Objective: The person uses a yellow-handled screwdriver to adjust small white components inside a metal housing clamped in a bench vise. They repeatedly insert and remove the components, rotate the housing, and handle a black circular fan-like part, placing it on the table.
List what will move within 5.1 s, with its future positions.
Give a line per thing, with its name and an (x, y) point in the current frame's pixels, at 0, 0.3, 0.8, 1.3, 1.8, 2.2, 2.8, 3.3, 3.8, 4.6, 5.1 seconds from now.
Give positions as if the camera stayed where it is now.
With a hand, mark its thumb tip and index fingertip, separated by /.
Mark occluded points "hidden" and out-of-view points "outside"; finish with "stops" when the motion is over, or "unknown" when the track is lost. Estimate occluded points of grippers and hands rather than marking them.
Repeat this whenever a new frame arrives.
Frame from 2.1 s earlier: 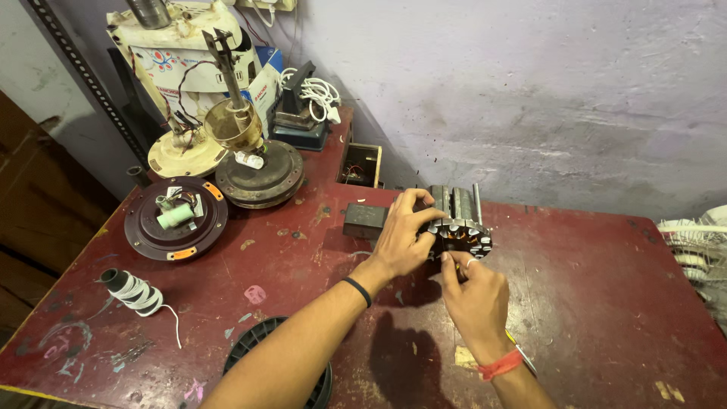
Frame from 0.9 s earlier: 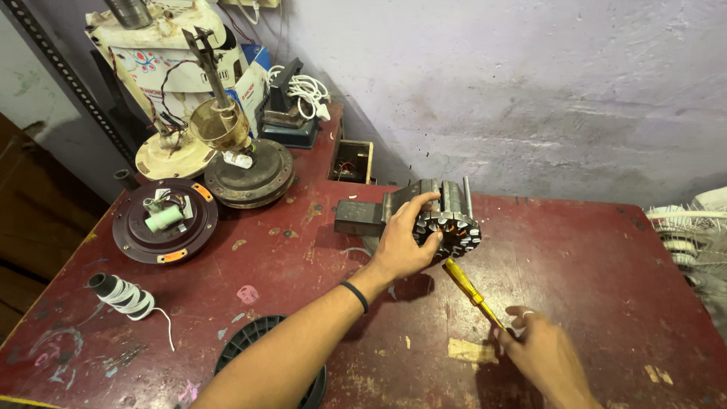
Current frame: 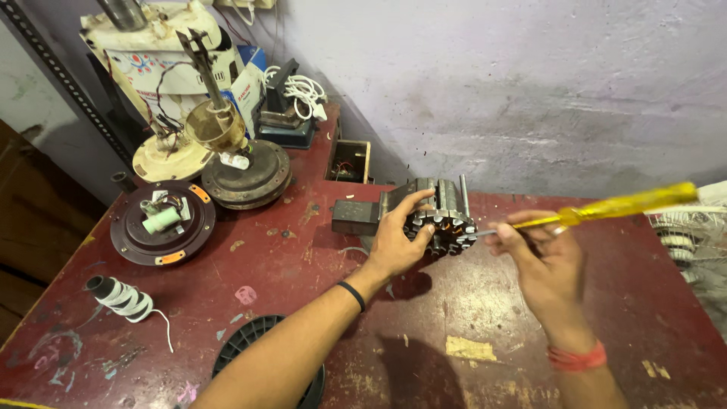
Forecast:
yellow-handled screwdriver: (574, 216) (504, 191) (433, 183) (482, 171) (532, 290) (503, 296) (490, 298) stops
left hand: (431, 228)/(433, 190) (428, 228)/(432, 192) (426, 228)/(430, 192) (423, 227)/(426, 189) (428, 240)/(416, 261) (428, 251)/(430, 250) (444, 269)/(449, 265) (429, 217)/(417, 218) (424, 225)/(419, 220) (427, 239)/(432, 245) (424, 252)/(437, 257)
right hand: (506, 228)/(502, 224) (458, 209)/(465, 203) (427, 212)/(436, 208) (454, 193)/(447, 193) (518, 314)/(523, 315) (499, 322)/(514, 323) (440, 247)/(438, 231) (439, 231)/(445, 208) (437, 231)/(437, 204) (438, 233)/(432, 213) (437, 236)/(434, 215)

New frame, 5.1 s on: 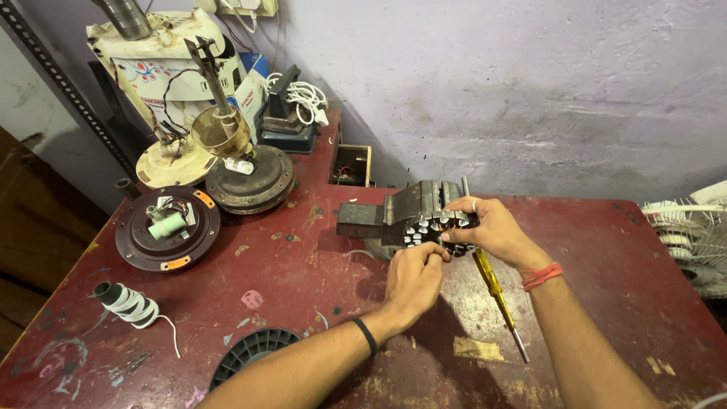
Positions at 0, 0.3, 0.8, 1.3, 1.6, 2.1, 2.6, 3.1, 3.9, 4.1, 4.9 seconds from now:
left hand: (434, 254)/(447, 259) (439, 259)/(452, 265) (474, 316)/(490, 318) (465, 276)/(463, 285) (437, 224)/(435, 241) (434, 221)/(433, 243) (436, 228)/(431, 250) (445, 248)/(437, 269) (473, 314)/(455, 319) (476, 355)/(467, 353) (457, 229)/(444, 205)
right hand: (446, 238)/(443, 218) (446, 240)/(445, 218) (445, 237)/(445, 209) (447, 243)/(443, 235) (452, 234)/(452, 227) (448, 232)/(445, 208) (447, 231)/(443, 207) (451, 232)/(447, 214) (446, 235)/(450, 218) (445, 234)/(448, 221) (506, 251)/(516, 245)

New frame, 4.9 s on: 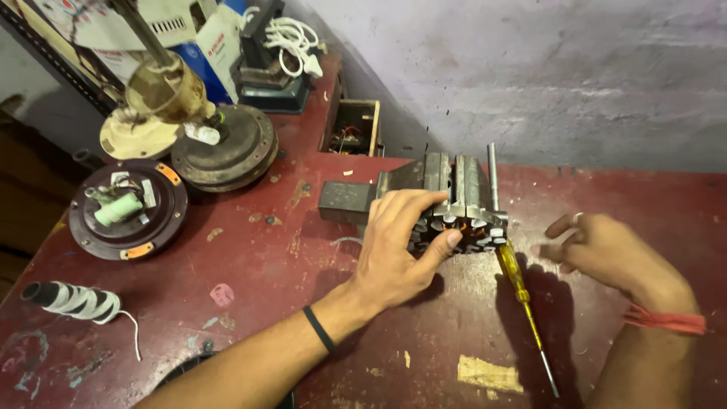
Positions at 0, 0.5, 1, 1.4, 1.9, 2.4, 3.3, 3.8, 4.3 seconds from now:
yellow-handled screwdriver: (526, 307) (553, 287) (577, 236) (607, 169) (567, 121) (553, 120) (519, 96) (489, 110) (470, 112)
left hand: (456, 235)/(442, 198) (450, 227)/(446, 183) (445, 229)/(442, 187) (446, 233)/(441, 200) (454, 237)/(436, 202) (457, 240)/(440, 200) (465, 239)/(446, 204) (464, 233)/(440, 193) (461, 228)/(448, 198)
right hand: (533, 248)/(547, 238) (550, 254)/(554, 248) unknown

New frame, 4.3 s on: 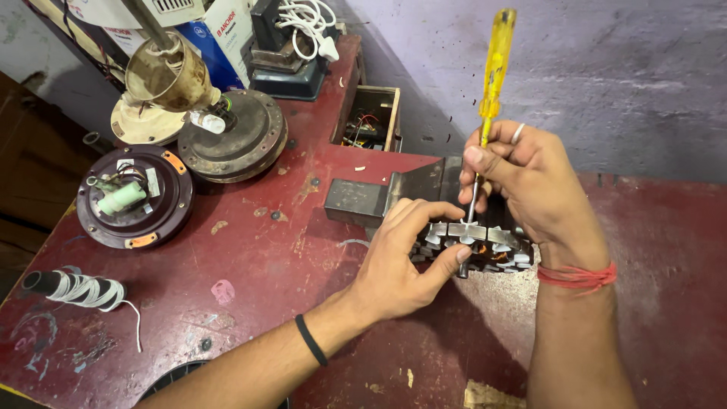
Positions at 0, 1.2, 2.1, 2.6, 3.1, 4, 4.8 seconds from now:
yellow-handled screwdriver: (487, 116) outside (582, 317) (507, 291) outside (546, 396) outside
left hand: (468, 252)/(455, 215) (440, 256)/(459, 212) (429, 255)/(452, 206) (427, 257)/(451, 210) (446, 265)/(450, 209) (429, 259)/(450, 209) (452, 278)/(458, 224)
right hand: (471, 148)/(467, 148) (636, 314)/(597, 285) (529, 264)/(505, 251) (480, 255)/(474, 250) (613, 337)/(577, 316) (538, 374)/(560, 389) (540, 349)/(531, 350)

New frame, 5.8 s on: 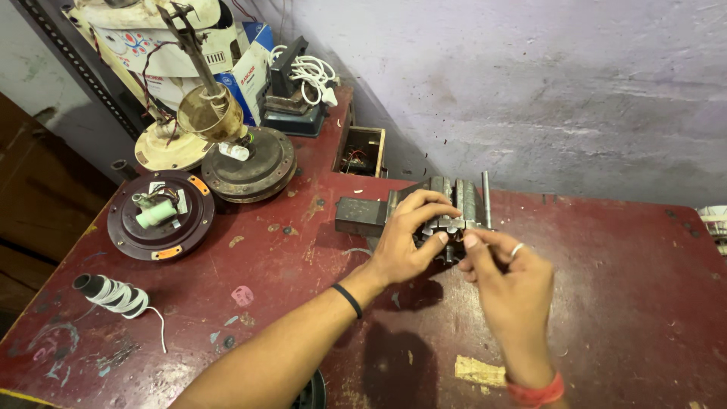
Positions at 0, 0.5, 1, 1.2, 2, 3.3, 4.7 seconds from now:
left hand: (443, 236)/(452, 214) (426, 236)/(451, 208) (426, 233)/(440, 221) (428, 234)/(440, 223) (438, 236)/(452, 210) (424, 241)/(449, 207) (442, 253)/(479, 237)
right hand: (472, 239)/(469, 233) (448, 245)/(447, 236) (443, 259)/(444, 252) (446, 281)/(446, 276) (441, 365)/(443, 350) (451, 272)/(452, 264) (532, 217)/(525, 214)

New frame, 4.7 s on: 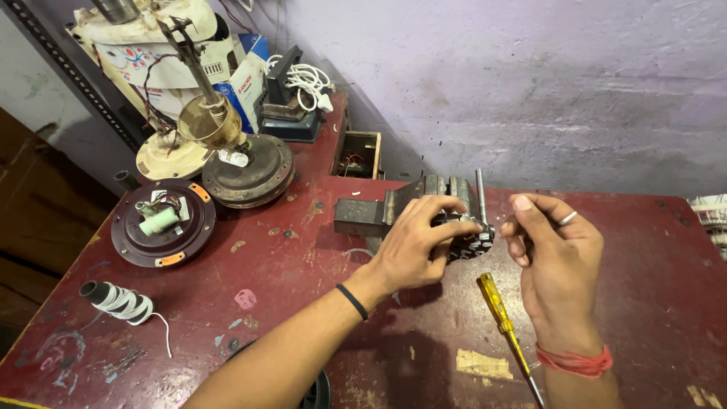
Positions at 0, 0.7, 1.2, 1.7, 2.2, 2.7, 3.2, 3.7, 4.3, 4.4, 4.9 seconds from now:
left hand: (439, 244)/(473, 226) (424, 228)/(442, 204) (421, 230)/(444, 206) (419, 228)/(436, 207) (421, 229)/(436, 212) (444, 234)/(446, 202) (436, 232)/(444, 193) (426, 233)/(441, 201) (419, 209)/(417, 184) (417, 221)/(413, 194) (440, 295)/(430, 269)
right hand: (522, 204)/(516, 202) (451, 259)/(446, 250) (439, 241)/(434, 237) (440, 253)/(438, 250) (437, 292)/(437, 289) (427, 395)/(428, 390) (440, 284)/(444, 277) (441, 322)/(440, 328) (457, 360)/(458, 361) (456, 358)/(458, 360) (450, 360)/(454, 358)

